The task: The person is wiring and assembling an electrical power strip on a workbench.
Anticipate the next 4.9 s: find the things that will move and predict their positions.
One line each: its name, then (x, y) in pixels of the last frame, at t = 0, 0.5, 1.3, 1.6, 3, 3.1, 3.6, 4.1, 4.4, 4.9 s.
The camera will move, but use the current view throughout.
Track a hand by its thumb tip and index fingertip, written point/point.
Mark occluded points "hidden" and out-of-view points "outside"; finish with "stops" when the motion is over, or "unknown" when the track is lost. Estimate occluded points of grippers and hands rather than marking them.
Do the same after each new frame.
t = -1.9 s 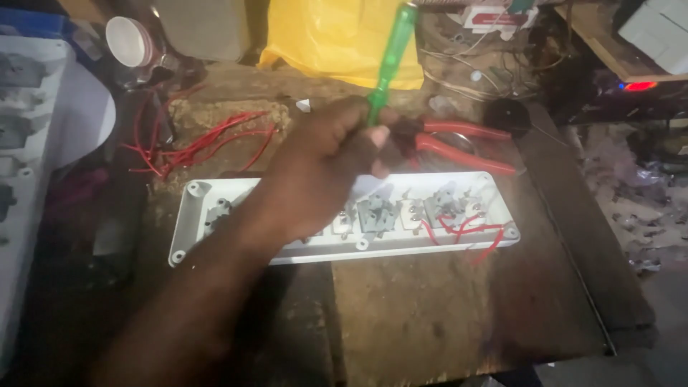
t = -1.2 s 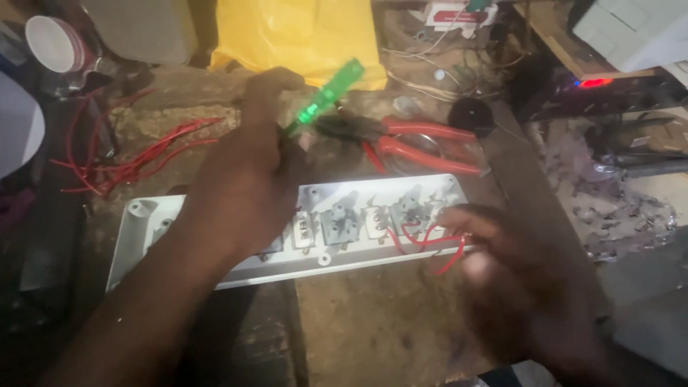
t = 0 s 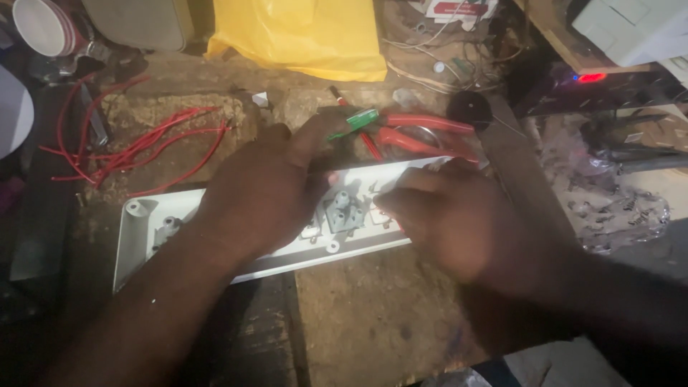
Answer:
green screwdriver: (346, 128) (349, 129) (352, 129) (348, 127) (422, 186) (419, 185) (410, 179) (383, 188) hidden hidden
left hand: (329, 182)/(342, 110) (333, 182)/(347, 107) (334, 180)/(347, 112) (335, 164)/(342, 116) (361, 220)/(361, 211) (361, 219)/(359, 213) (359, 232)/(354, 215) (361, 230)/(355, 210) (360, 225)/(356, 206) (359, 230)/(361, 206)
right hand: (407, 226)/(384, 202) (405, 224)/(376, 202) (378, 215)/(373, 203) (382, 223)/(376, 206) (414, 189)/(426, 171) (413, 193)/(425, 170) (411, 189)/(409, 148) (398, 198)/(396, 171) (401, 204)/(383, 180) (405, 215)/(413, 194)

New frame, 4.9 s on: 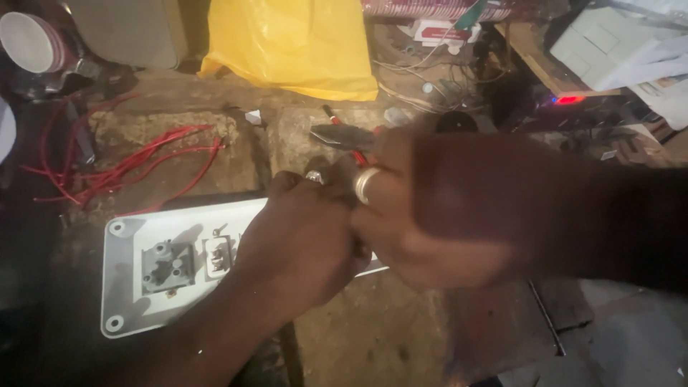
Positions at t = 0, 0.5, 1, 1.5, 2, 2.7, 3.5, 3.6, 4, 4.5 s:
white power strip panel: (288, 246) (289, 244) (293, 248) (288, 247) (283, 247) (286, 246) (282, 246) (284, 245) (276, 248) (273, 247)
left hand: (358, 254)/(359, 229) (363, 252)/(358, 224) (369, 253)/(368, 223) (359, 254)/(359, 232) (360, 254)/(362, 230) (354, 247)/(351, 234) (359, 240)/(362, 224) (353, 241)/(353, 231) (349, 243)/(341, 222) (341, 238)/(338, 217)
right hand: (406, 240)/(413, 219) (403, 243)/(400, 233) (383, 239)/(380, 225) (372, 245)/(372, 225) (385, 253)/(392, 238) (389, 230)/(391, 214) (402, 229)/(418, 220) (402, 228)/(412, 218) (383, 225)/(386, 218) (404, 211)/(402, 205)

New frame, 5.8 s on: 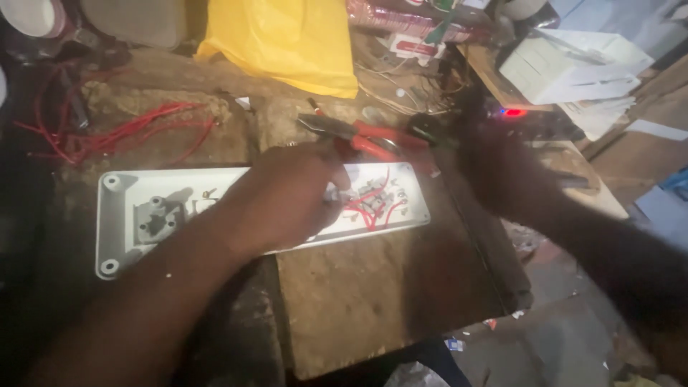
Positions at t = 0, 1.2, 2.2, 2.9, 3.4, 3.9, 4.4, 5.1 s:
white power strip panel: (269, 212) (309, 179) (313, 199) (300, 205) (304, 211) (299, 214) (293, 217) (266, 215)
green screwdriver: (428, 129) (439, 193) (439, 205) (431, 231) (383, 234) (381, 230) (366, 222) (353, 203)
left hand: (334, 202)/(335, 191) (313, 185)/(297, 163) (317, 196)/(301, 177) (308, 194)/(305, 168) (317, 198)/(306, 178) (319, 201)/(298, 182) (311, 201)/(308, 179) (308, 188)/(296, 170)

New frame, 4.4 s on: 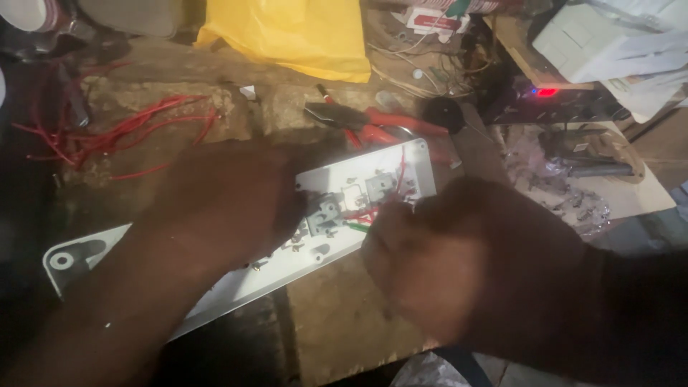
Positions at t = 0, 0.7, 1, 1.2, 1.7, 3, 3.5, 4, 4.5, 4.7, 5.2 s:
white power strip panel: (273, 231) (253, 226) (249, 225) (250, 223) (288, 243) (323, 243) stops
green screwdriver: (363, 228) (347, 207) (339, 206) (347, 204) (426, 111) (446, 170) stops
red-handled pliers: (374, 124) (374, 124) (374, 124) (374, 124) (374, 124) (368, 104) (428, 42) (358, 93) (365, 113) (364, 116) (387, 115)
short red wire: hidden hidden hidden hidden hidden (305, 31) (306, 5) (306, 33) (359, 70) (367, 86) (365, 112)
left hand: (303, 203)/(301, 176) (299, 188)/(287, 167) (293, 186)/(285, 164) (296, 184)/(280, 169) (312, 201)/(323, 176) (262, 76)/(280, 28) (289, 25)/(304, 50) (303, 42)/(326, 72) (327, 89)/(365, 74) (332, 110)/(370, 85) (347, 123)/(372, 116)
right hand: (423, 254)/(405, 251) (394, 236)/(413, 231) (379, 226)/(393, 219) (385, 216)/(395, 213) (442, 134)/(407, 104) (411, 133)/(402, 116) (442, 148)/(411, 83) (394, 167)/(370, 109) (397, 161)/(387, 135) (403, 158)/(391, 132) (405, 141)/(405, 137)

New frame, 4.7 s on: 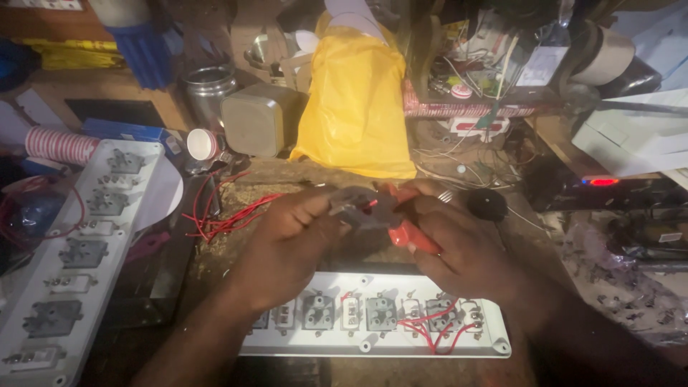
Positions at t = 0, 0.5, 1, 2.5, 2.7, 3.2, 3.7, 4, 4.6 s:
red-handled pliers: (391, 215) (404, 215) (402, 217) (407, 219) (404, 224) (393, 241) (399, 280) (482, 220) (439, 228)
short red wire: (368, 204) (370, 219) (373, 222) (366, 210) (357, 213) (361, 234) (363, 244) (353, 230) (338, 208)
left hand: (344, 221)/(372, 203) (356, 228)/(377, 221) (360, 230)/(379, 224) (360, 225)/(372, 222) (363, 221)/(360, 216) (375, 237)/(357, 235) (356, 246)/(359, 261) (244, 186)/(254, 207) (305, 181)/(330, 195)
right hand: (422, 248)/(409, 228) (413, 236)/(410, 233) (413, 242)/(413, 237) (420, 244)/(413, 207) (409, 259)/(415, 232) (396, 293)/(396, 276) (392, 324)/(369, 311) (433, 273)/(412, 266) (429, 264)/(405, 249)

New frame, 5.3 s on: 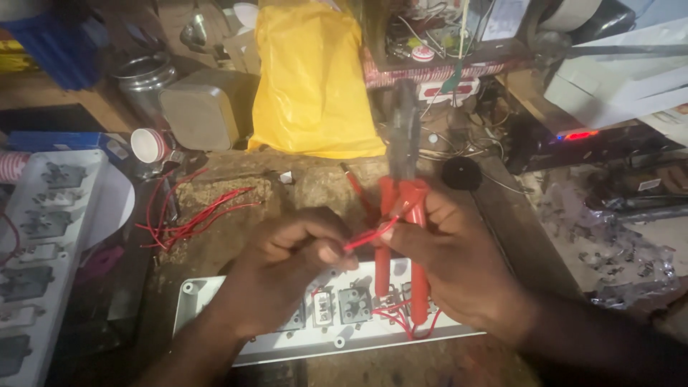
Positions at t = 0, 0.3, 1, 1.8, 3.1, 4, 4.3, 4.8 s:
red-handled pliers: (402, 188) (393, 208) (380, 207) (373, 216) (373, 214) (382, 231) (382, 244) (380, 257)
short red wire: (363, 239) (340, 288) (291, 265) (309, 259) (330, 271) (346, 255) (326, 271) (315, 311)
left hand: (331, 243)/(341, 249) (350, 252)/(360, 255) (308, 219)/(316, 219) (326, 244)/(340, 237) (333, 242)/(334, 246) (353, 273)/(338, 256) (335, 301)/(326, 300) (261, 297)/(264, 283)
right hand: (391, 230)/(379, 209) (381, 245)/(379, 222) (386, 240)/(379, 210) (374, 238)/(378, 221) (379, 235)/(369, 209) (369, 259)/(370, 249) (377, 274)/(396, 274) (385, 282)/(422, 279)

